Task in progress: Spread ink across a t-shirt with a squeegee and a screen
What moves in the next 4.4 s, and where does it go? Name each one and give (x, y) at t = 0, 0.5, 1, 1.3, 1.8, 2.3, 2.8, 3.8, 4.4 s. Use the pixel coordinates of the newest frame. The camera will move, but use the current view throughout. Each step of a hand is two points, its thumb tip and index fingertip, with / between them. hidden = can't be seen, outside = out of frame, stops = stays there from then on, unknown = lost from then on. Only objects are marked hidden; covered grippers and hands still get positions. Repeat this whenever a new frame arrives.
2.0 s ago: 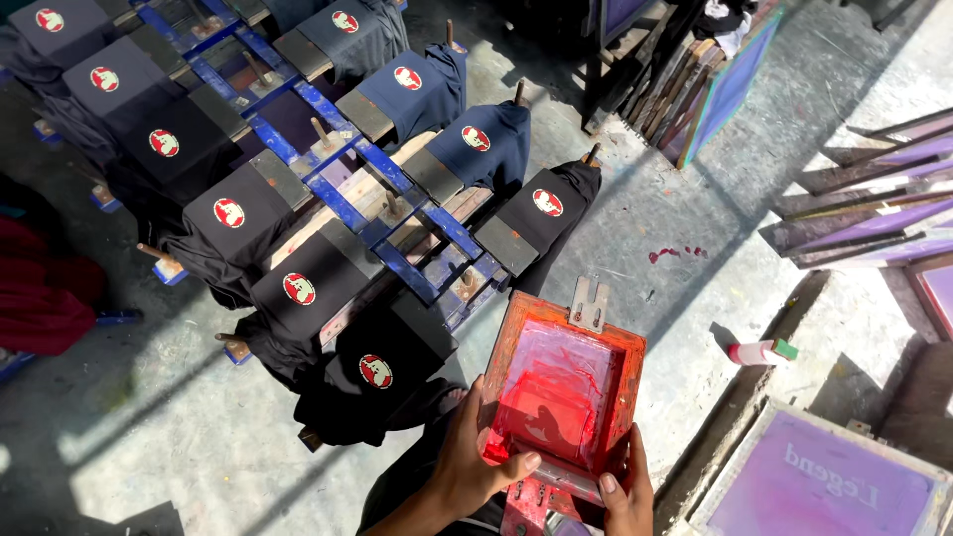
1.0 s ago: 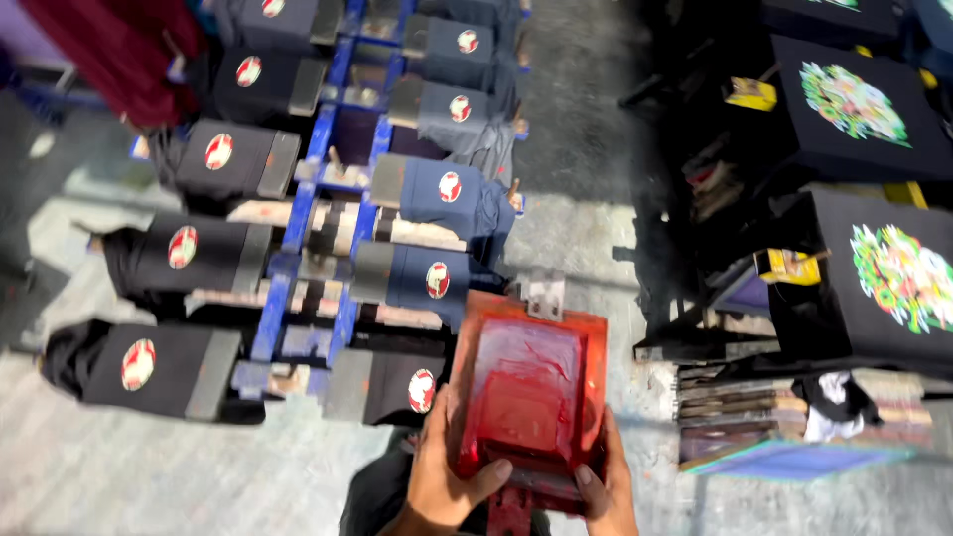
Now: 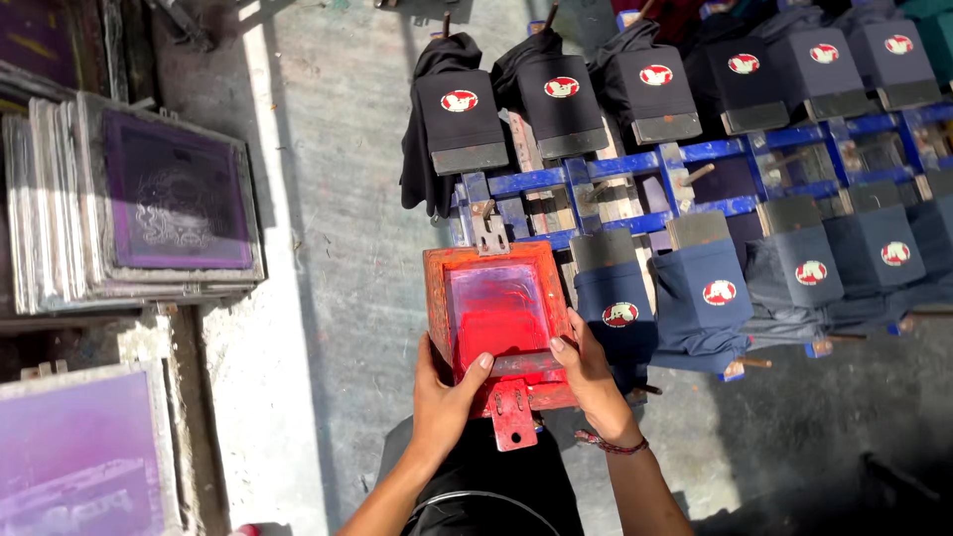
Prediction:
orange wooden printing screen: (500, 329) (519, 328) (511, 320) (516, 320) (510, 319) (580, 320) (636, 291) stops
small ink-stained squeegee: (520, 363) (543, 380) (537, 371) (519, 334) (538, 375) (604, 371) (658, 336) (641, 344) (660, 346)
left hand: (486, 354)/(460, 328) (528, 384)/(450, 347) (519, 381)/(443, 345) (520, 390)/(450, 346) (526, 392)/(447, 344) (599, 380)/(504, 335) (662, 332)/(568, 307) (648, 351)/(559, 313) (652, 365)/(560, 316)
right hand: (558, 338)/(568, 310) (581, 361)/(581, 303) (555, 384)/(564, 308) (535, 336)/(520, 332) (541, 424)/(568, 298) (644, 359)/(645, 304) (690, 320)/(683, 271) (657, 355)/(643, 341) (682, 385)/(680, 280)

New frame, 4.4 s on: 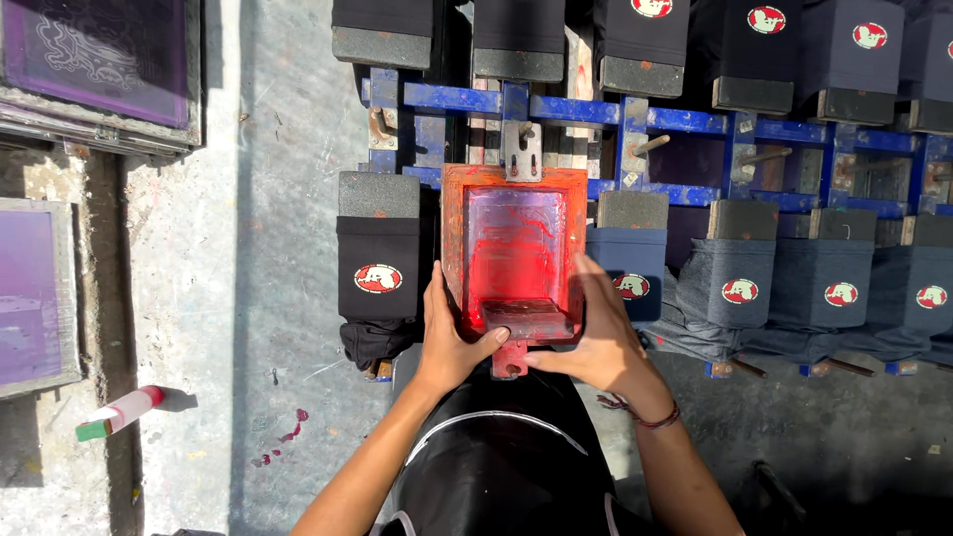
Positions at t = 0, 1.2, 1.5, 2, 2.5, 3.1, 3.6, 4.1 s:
orange wooden printing screen: (514, 253) (674, 275) (663, 269) (654, 260) (657, 262) (786, 281) (788, 270) (782, 264)
small ink-stained squeegee: (526, 319) (686, 314) (672, 326) (642, 305) (668, 326) (796, 330) (795, 329) (768, 296)
left hand: (507, 337)/(433, 259) (684, 315)/(582, 271) (668, 335)/(581, 274) (650, 330)/(569, 266) (659, 341)/(574, 266) (833, 322)/(709, 264) (798, 337)/(702, 275) (788, 337)/(692, 270)
right hand: (525, 366)/(575, 252) (725, 306)/(720, 260) (714, 331)/(722, 264) (660, 324)/(648, 308) (658, 379)/(693, 273) (841, 326)/(826, 281) (837, 340)/(831, 264) (787, 306)/(761, 288)

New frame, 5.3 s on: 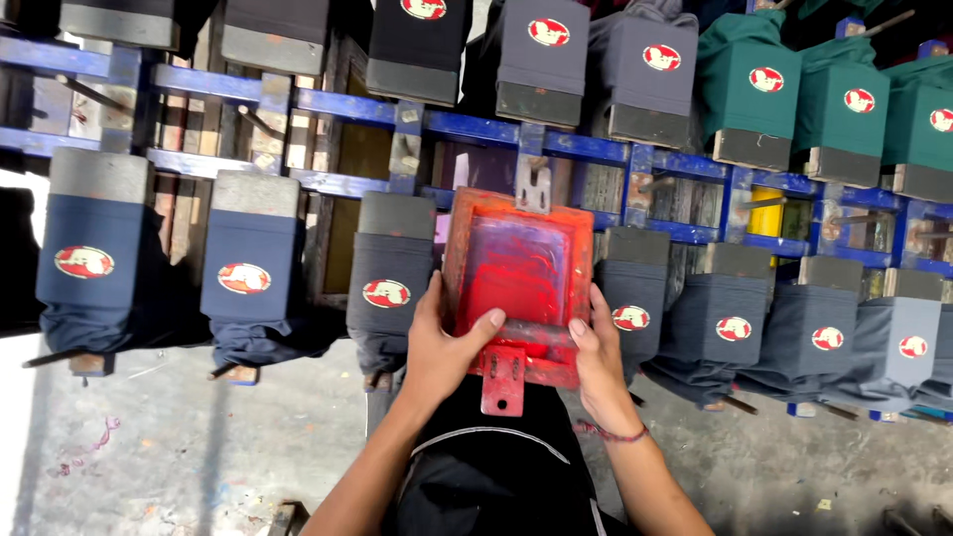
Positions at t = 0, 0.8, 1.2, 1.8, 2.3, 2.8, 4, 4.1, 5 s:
orange wooden printing screen: (517, 287) (521, 276) (526, 276) (526, 277) (653, 307) (656, 302) (656, 295) (652, 295) (780, 316)
small ink-stained squeegee: (532, 332) (522, 339) (525, 297) (532, 341) (659, 355) (663, 362) (666, 358) (664, 356) (788, 372)
left hand: (503, 320)/(437, 274) (511, 342)/(442, 275) (514, 355)/(447, 278) (514, 359)/(446, 275) (653, 354)/(567, 292) (656, 372)/(580, 300) (655, 373)/(574, 294) (654, 372)/(577, 298) (795, 382)/(695, 317)
right hand: (572, 319)/(591, 280) (568, 341)/(590, 279) (545, 309)/(525, 293) (559, 350)/(601, 274) (708, 348)/(709, 304) (711, 372)/(714, 301) (687, 388)/(728, 301) (696, 373)/(706, 295) (821, 385)/(819, 316)

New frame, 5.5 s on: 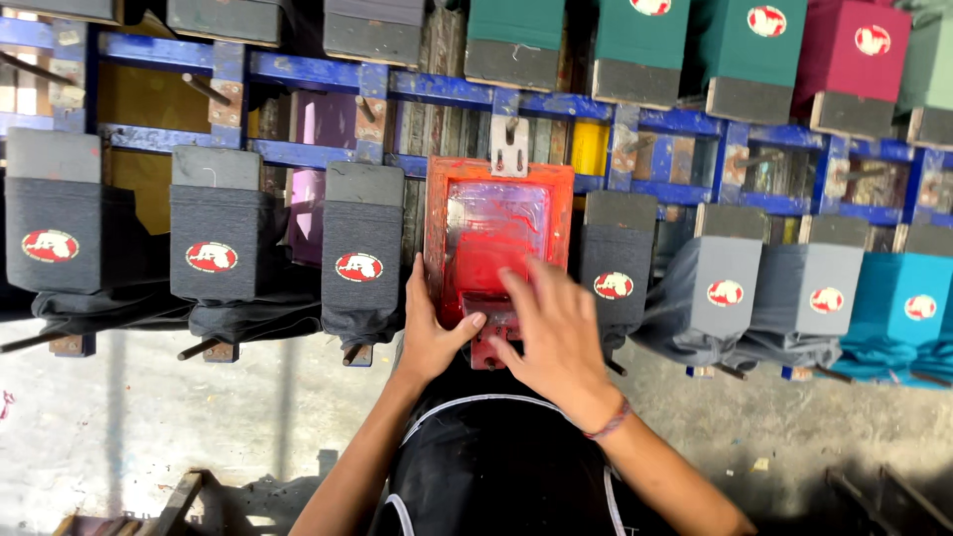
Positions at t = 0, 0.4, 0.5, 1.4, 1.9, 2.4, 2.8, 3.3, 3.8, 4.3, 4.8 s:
orange wooden printing screen: (497, 247) (494, 242) (494, 245) (637, 259) (638, 260) (636, 260) (633, 261) (713, 287) (767, 273) (757, 273) (756, 269)
small ink-stained squeegee: (500, 314) (496, 309) (498, 312) (645, 308) (643, 323) (633, 274) (645, 326) (717, 347) (774, 328) (758, 329) (764, 330)
left hand: (484, 319)/(416, 252) (486, 330)/(414, 247) (486, 329)/(414, 249) (641, 300)/(550, 253) (635, 320)/(555, 263) (630, 336)/(554, 261) (634, 340)/(552, 260) (730, 351)/(624, 283) (768, 328)/(680, 277) (759, 337)/(672, 273) (756, 341)/(672, 270)
right hand: (493, 347)/(504, 272) (509, 319)/(490, 300) (510, 324)/(492, 301) (683, 296)/(697, 250) (685, 320)/(702, 257) (650, 290)/(633, 270) (640, 384)/(676, 268) (760, 352)/(767, 291) (829, 334)/(817, 269) (766, 339)/(749, 317) (765, 358)/(758, 308)

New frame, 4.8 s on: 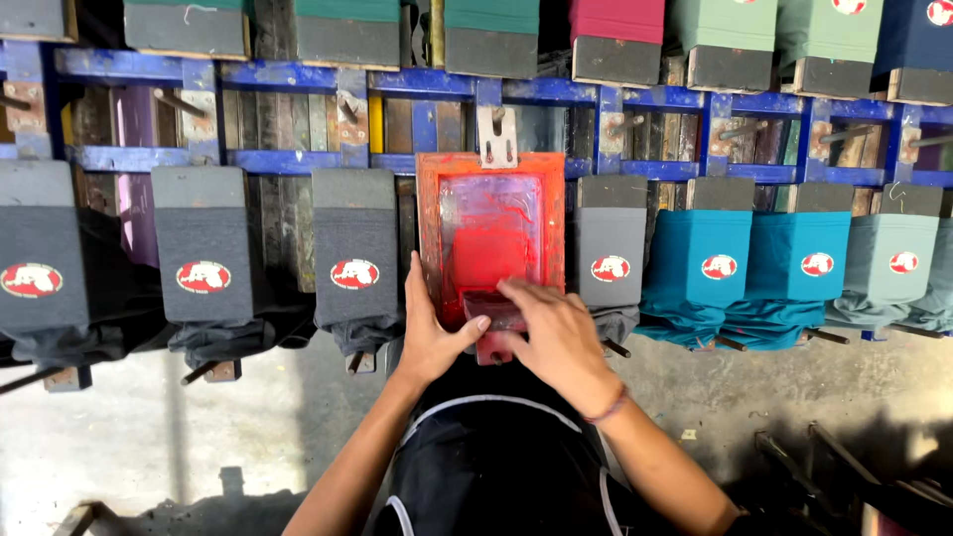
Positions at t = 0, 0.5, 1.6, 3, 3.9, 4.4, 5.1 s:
orange wooden printing screen: (491, 243) (551, 259) (627, 242) (761, 241) (755, 243) (753, 244) (872, 251)
small ink-stained squeegee: (500, 310) (556, 328) (630, 297) (779, 284) (752, 264) (770, 305) (888, 294)
left hand: (488, 323)/(410, 251) (544, 330)/(458, 261) (628, 305)/(546, 249) (784, 276)/(677, 243) (766, 312)/(672, 248) (765, 317)/(671, 248) (924, 286)/(796, 245)
right hand: (502, 340)/(494, 285) (603, 327)/(626, 256) (648, 302)/(628, 294) (823, 272)/(805, 231) (774, 268)/(746, 252) (823, 326)/(824, 247) (923, 280)/(902, 242)

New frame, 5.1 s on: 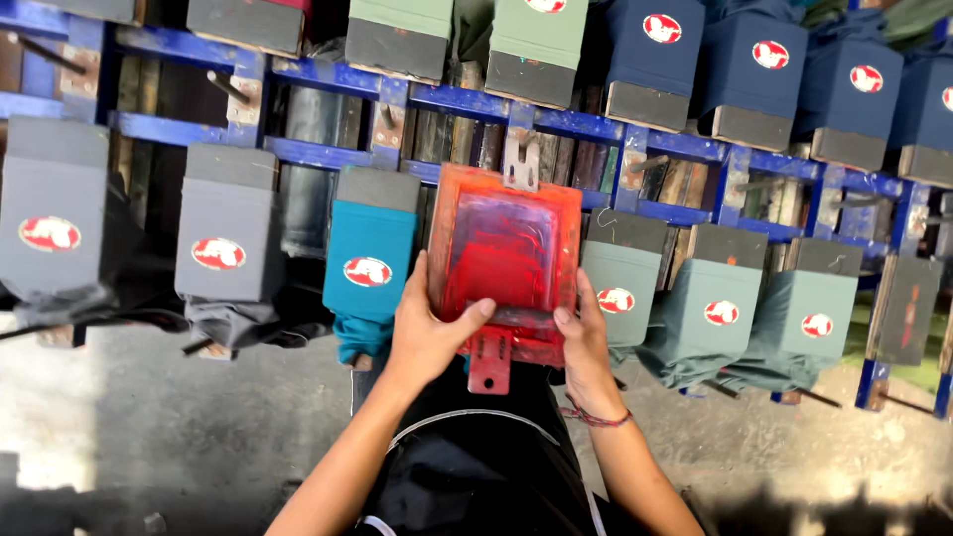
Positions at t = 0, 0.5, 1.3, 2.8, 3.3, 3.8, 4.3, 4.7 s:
orange wooden printing screen: (503, 265) (517, 267) (508, 257) (652, 277) (642, 276) (641, 277) (665, 291) (768, 305)
small ink-stained squeegee: (515, 317) (521, 328) (508, 292) (653, 342) (633, 332) (635, 341) (674, 362) (779, 348)
left hand: (499, 305)/(425, 249) (499, 337)/(433, 261) (493, 336)/(431, 256) (645, 342)/(568, 274) (634, 339)/(561, 267) (639, 355)/(561, 268) (670, 371)/(582, 289) (813, 340)/(706, 283)
right hand: (555, 305)/(579, 265) (558, 340)/(585, 269) (531, 297)/(507, 283) (698, 343)/(702, 281) (645, 346)/(630, 324) (647, 360)/(632, 326) (720, 368)/(719, 299) (813, 342)/(806, 308)

